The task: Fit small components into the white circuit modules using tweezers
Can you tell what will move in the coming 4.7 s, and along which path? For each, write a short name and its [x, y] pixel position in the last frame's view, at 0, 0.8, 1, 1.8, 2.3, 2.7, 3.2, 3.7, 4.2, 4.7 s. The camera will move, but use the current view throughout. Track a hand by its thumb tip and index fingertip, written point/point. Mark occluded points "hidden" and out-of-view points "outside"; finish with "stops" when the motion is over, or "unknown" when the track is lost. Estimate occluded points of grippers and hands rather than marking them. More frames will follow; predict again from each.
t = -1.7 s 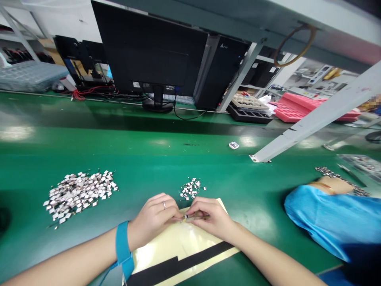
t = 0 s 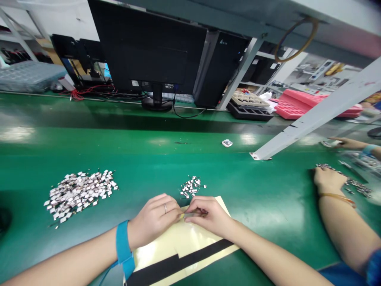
metal tweezers with yellow end: [195, 214] [196, 214] [196, 213] [197, 213] [197, 213] [198, 213] [197, 215] [201, 212] [203, 206] [201, 207]
right hand: [184, 220]/[187, 218] [185, 217]/[186, 216] [186, 217]/[187, 214] [187, 217]/[188, 214] [188, 217]/[189, 215] [189, 217]/[189, 215] [187, 219]/[187, 216] [191, 217]/[192, 217] [194, 206]/[199, 211] [192, 207]/[197, 212]

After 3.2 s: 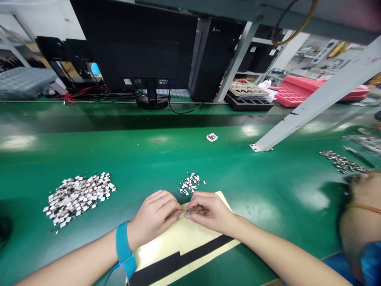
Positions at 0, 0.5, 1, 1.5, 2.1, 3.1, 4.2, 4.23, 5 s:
metal tweezers with yellow end: [196, 212] [200, 209] [202, 203] [200, 204] [199, 204] [193, 209] stops
right hand: [186, 217]/[186, 213] [189, 216]/[191, 214] [191, 204]/[198, 208] [190, 205]/[196, 209] [190, 205]/[195, 209] [185, 214]/[183, 211] [187, 211]/[185, 211] stops

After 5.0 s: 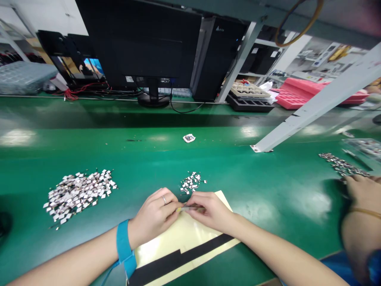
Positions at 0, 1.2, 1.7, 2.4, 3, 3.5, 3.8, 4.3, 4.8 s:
left hand: [180, 207]/[185, 207] [181, 207]/[179, 211] [182, 205]/[178, 212] [182, 208]/[182, 211] [181, 216]/[188, 213] [182, 219]/[188, 217] [182, 218]/[188, 217] stops
right hand: [187, 209]/[185, 210] [189, 208]/[188, 211] [187, 206]/[190, 213] [185, 210]/[191, 215] [186, 212]/[187, 223] [186, 211]/[190, 222] [185, 211]/[190, 224] [185, 212]/[191, 223] [187, 208]/[192, 219]

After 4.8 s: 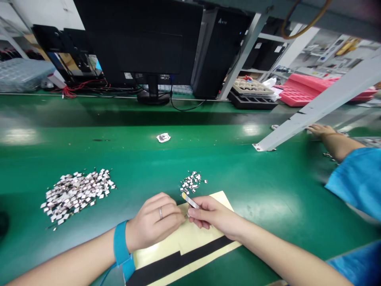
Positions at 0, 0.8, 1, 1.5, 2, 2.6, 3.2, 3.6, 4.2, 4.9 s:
left hand: [183, 219]/[186, 220] [183, 217]/[184, 213] [184, 216]/[184, 211] [184, 214]/[188, 211] [183, 216]/[186, 214] [183, 216]/[187, 214] [181, 216]/[188, 215] [181, 216]/[185, 217] [181, 212]/[182, 215] [181, 209]/[181, 210]

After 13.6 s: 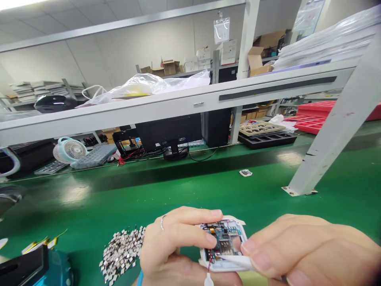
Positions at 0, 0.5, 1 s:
metal tweezers with yellow end: [253, 265] hidden [305, 216]
white circuit module: [224, 243] [220, 221] [218, 206]

